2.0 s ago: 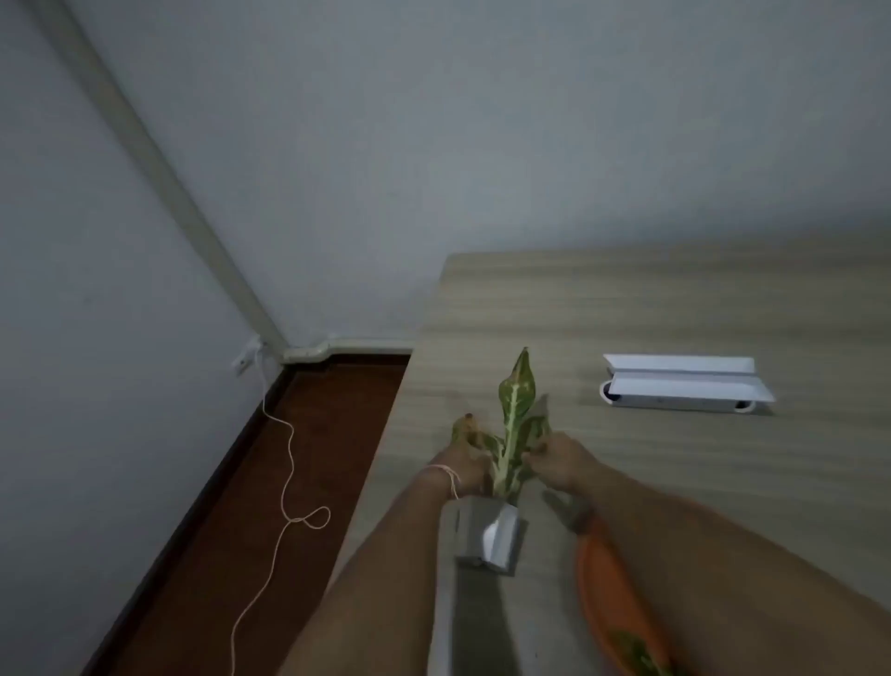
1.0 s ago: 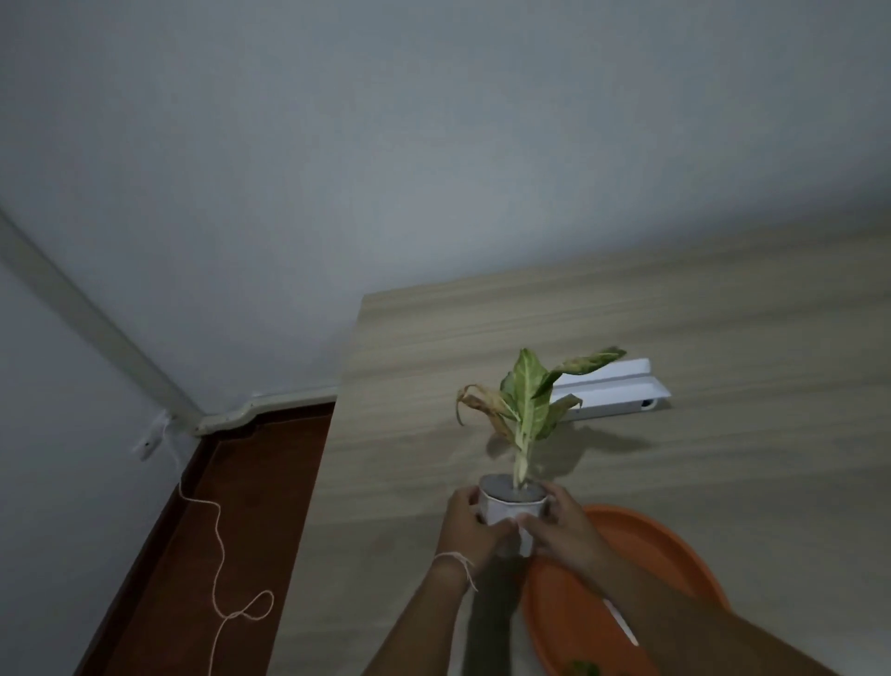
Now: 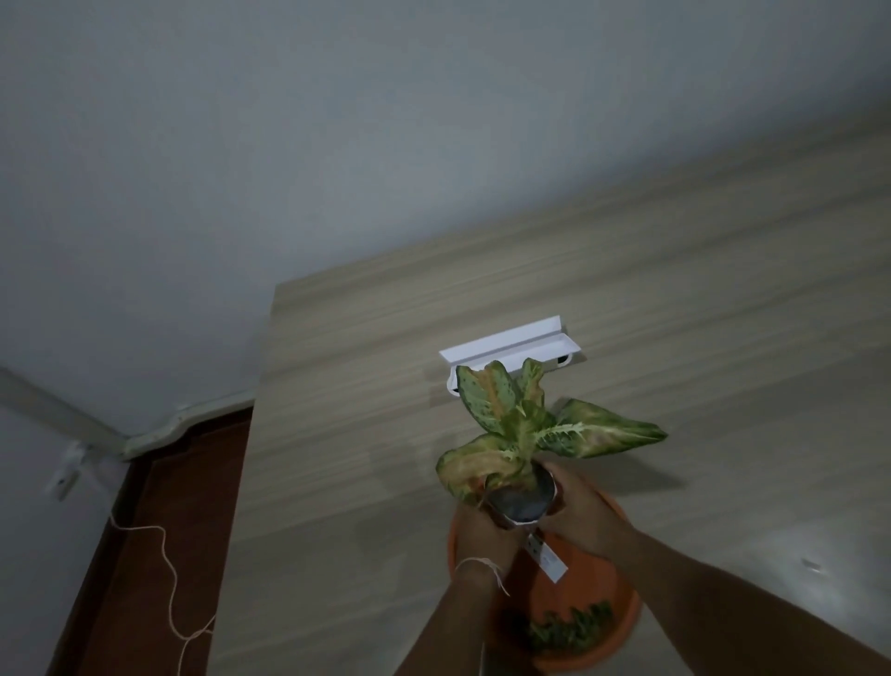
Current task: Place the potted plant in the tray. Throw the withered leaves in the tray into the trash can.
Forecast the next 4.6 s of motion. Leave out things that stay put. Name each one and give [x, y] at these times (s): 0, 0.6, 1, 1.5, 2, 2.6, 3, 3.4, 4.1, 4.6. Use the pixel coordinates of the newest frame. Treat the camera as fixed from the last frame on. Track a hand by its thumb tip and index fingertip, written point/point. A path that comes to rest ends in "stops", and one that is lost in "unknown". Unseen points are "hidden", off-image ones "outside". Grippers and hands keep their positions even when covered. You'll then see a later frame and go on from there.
large bunch of withered leaves: [565, 631] [565, 631] [528, 621] [536, 600] [543, 554] [435, 614] outside outside outside outside
left hand: [539, 514]/[515, 484] [507, 597]/[502, 560] [522, 641]/[521, 608] [518, 622]/[525, 616] [499, 583]/[495, 584] outside outside outside outside outside
right hand: [534, 521]/[532, 464] [555, 570]/[560, 540] [529, 631]/[535, 607] [543, 594]/[541, 602] [545, 563]/[540, 572] [436, 628]/[430, 618] outside outside outside outside

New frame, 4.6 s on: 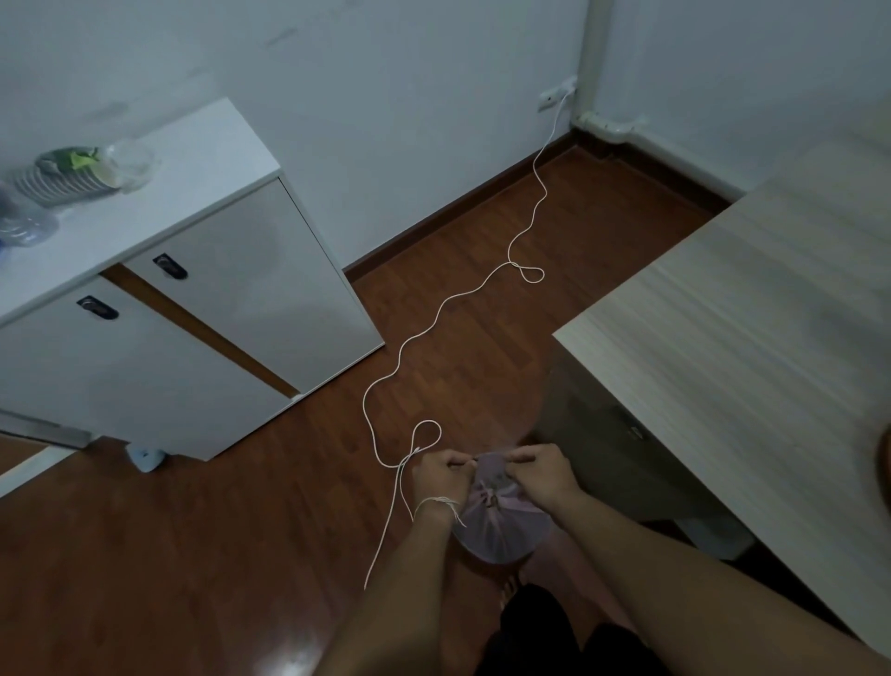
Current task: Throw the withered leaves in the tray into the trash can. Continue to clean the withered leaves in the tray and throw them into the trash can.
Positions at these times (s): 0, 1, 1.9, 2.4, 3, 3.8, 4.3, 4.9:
bunch of withered leaves: outside outside outside [862, 533] [880, 525] [704, 411] [526, 423] [509, 458]
left hand: [476, 467]/[474, 464] [728, 382]/[731, 386] outside outside outside [655, 413]/[659, 417] [510, 459]/[506, 456] [494, 474]/[488, 470]
right hand: [506, 472]/[501, 467] outside/[863, 461] outside outside outside [809, 420]/[793, 422] [555, 434]/[547, 438] [516, 459]/[526, 473]

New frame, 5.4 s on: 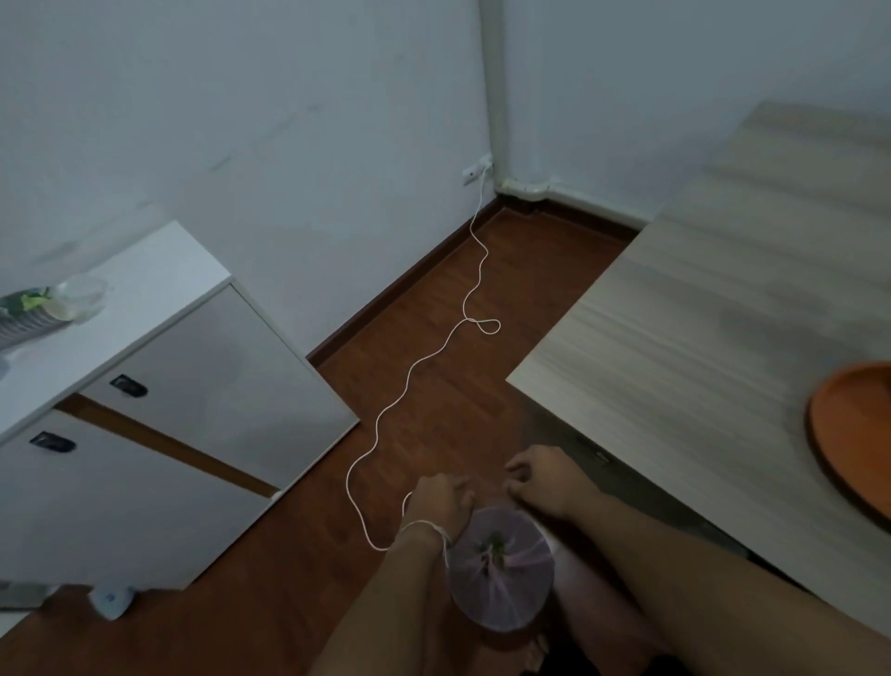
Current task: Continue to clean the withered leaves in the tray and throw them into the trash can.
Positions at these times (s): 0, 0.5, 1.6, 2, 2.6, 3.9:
left hand: [472, 490]/[470, 478] [588, 425]/[582, 412] outside outside outside/[885, 464] [460, 504]/[464, 505]
right hand: [507, 482]/[507, 468] [715, 397]/[709, 408] outside outside outside [509, 502]/[499, 499]

